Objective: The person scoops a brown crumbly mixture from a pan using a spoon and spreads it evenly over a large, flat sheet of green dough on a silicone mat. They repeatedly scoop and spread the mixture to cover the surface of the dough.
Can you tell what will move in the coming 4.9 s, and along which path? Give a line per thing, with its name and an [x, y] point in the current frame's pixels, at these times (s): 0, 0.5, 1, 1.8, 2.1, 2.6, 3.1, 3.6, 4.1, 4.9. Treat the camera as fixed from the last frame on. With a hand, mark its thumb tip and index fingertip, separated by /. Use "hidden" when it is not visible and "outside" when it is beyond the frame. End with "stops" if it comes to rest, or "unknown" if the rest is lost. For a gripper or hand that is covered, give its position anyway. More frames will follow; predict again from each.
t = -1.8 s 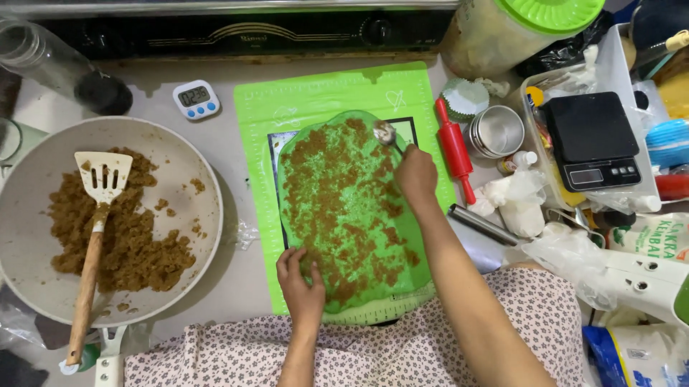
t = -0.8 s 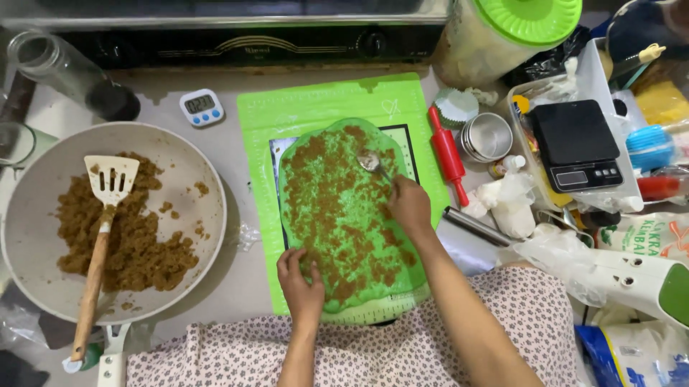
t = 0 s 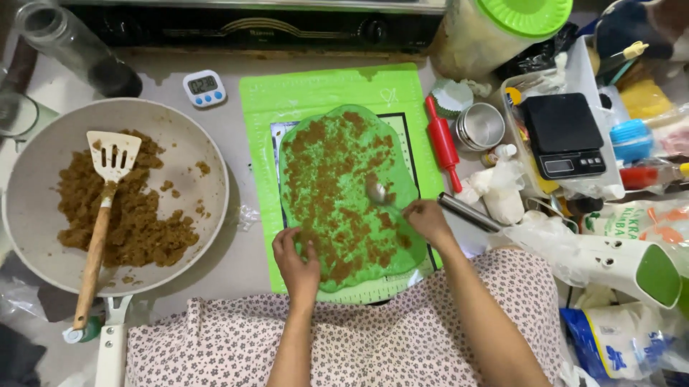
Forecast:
metal spoon: [392, 204] [365, 214] [375, 205] [358, 223] [366, 221] [381, 190] [418, 212] [401, 236] [401, 252] [402, 222]
left hand: [309, 245]/[301, 230] [305, 247]/[298, 233] [305, 246]/[300, 232] [299, 248]/[293, 233] [299, 247]/[292, 231] [299, 248]/[293, 234] [300, 249]/[296, 233] [301, 250]/[298, 234] [299, 252]/[295, 237] [275, 274]/[246, 264]
right hand: [410, 213]/[403, 213] [387, 223]/[375, 222] [392, 202]/[391, 207] [376, 239]/[377, 234] [380, 236]/[385, 235] [392, 205]/[397, 206] [433, 225]/[436, 226] [420, 236]/[416, 238] [419, 254]/[418, 254] [418, 237]/[419, 228]

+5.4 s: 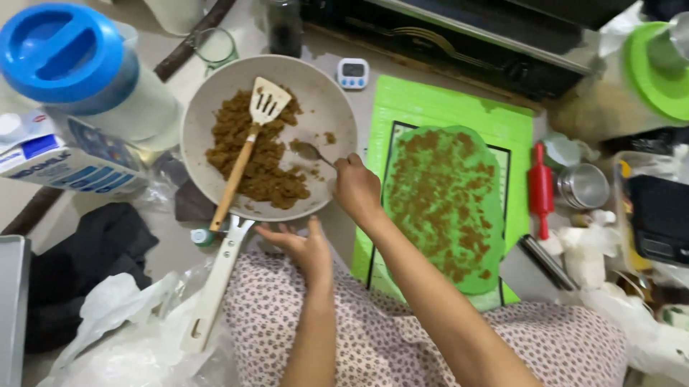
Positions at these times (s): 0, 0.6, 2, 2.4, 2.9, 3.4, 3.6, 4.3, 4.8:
metal spoon: [321, 158] [295, 173] [505, 251] [512, 253] [498, 268] [485, 274] [495, 276] [507, 274] [511, 267]
left hand: [318, 218]/[257, 227] [316, 216]/[262, 223] [431, 300]/[390, 266] [424, 303]/[380, 268] stops
right hand: [340, 178]/[338, 171] [300, 176]/[295, 172] [521, 273]/[516, 267] [516, 280]/[511, 276] [518, 279]/[509, 275] [506, 284]/[494, 281] [509, 296]/[501, 287] [541, 303]/[524, 288] [537, 293]/[526, 279]

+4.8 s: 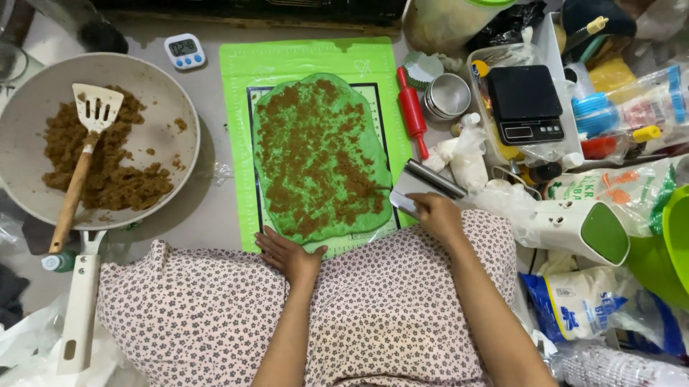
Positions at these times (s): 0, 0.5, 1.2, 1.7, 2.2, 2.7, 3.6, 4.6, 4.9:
metal spoon: [388, 190] [381, 210] [389, 210] [391, 210] [402, 202] [393, 208] [375, 212] [373, 221] [369, 193]
right hand: [415, 207]/[404, 198] [408, 220]/[397, 214] [419, 222]/[405, 216] [424, 223]/[409, 217] [421, 213]/[413, 205] [415, 218]/[405, 213] [394, 223]/[387, 216] [393, 236]/[381, 229] [390, 201]/[380, 196]

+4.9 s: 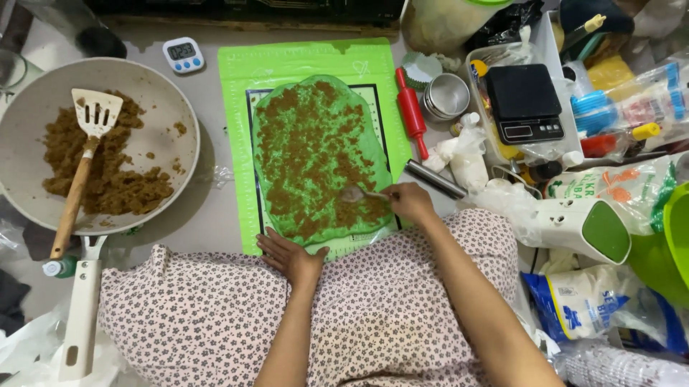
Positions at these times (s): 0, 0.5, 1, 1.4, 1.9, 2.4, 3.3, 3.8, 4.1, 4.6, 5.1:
metal spoon: [369, 195] [378, 169] [377, 161] [381, 158] [379, 162] [384, 152] [372, 168] [385, 170] [379, 159] [379, 138] [382, 167]
right hand: [391, 202]/[381, 197] [395, 189]/[385, 177] [388, 185]/[382, 172] [391, 179]/[385, 166] [389, 180]/[384, 170] [394, 170]/[385, 157] [384, 181]/[374, 175] [400, 186]/[393, 179] [390, 186]/[385, 166] [395, 164]/[385, 138] [395, 181]/[388, 174]

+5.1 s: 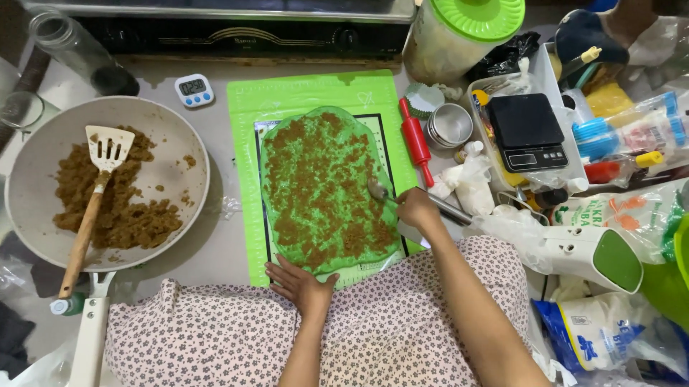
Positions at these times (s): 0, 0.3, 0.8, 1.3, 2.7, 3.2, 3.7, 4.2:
metal spoon: [389, 197] [388, 195] [362, 210] [371, 249] [330, 256] [344, 208] [338, 219] [328, 266]
left hand: [339, 273]/[274, 258] [337, 279]/[275, 258] [338, 279]/[276, 258] [335, 282]/[275, 261] [321, 283]/[265, 271] stops
right hand: [402, 211]/[395, 204] [396, 212]/[389, 206] [378, 222]/[366, 219] [387, 267]/[378, 258] [359, 265]/[351, 260] [358, 226]/[358, 224] [357, 231]/[351, 231] [351, 273]/[351, 270]

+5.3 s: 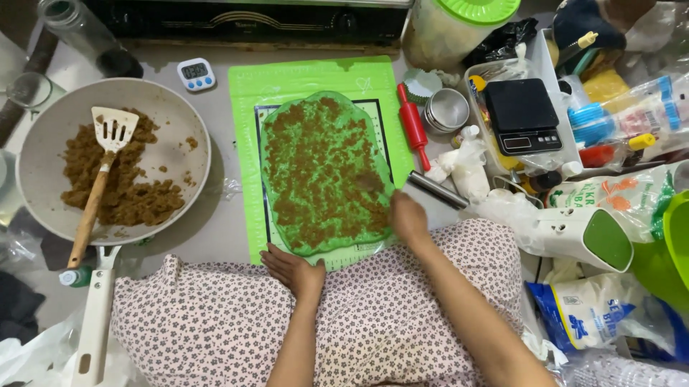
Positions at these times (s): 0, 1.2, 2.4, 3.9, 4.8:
metal spoon: [380, 191] [387, 171] [395, 217] [401, 193] [392, 203]
right hand: [392, 211]/[394, 209] [399, 190]/[400, 188] [415, 231]/[414, 233] [410, 213]/[413, 215] [403, 215]/[402, 214]

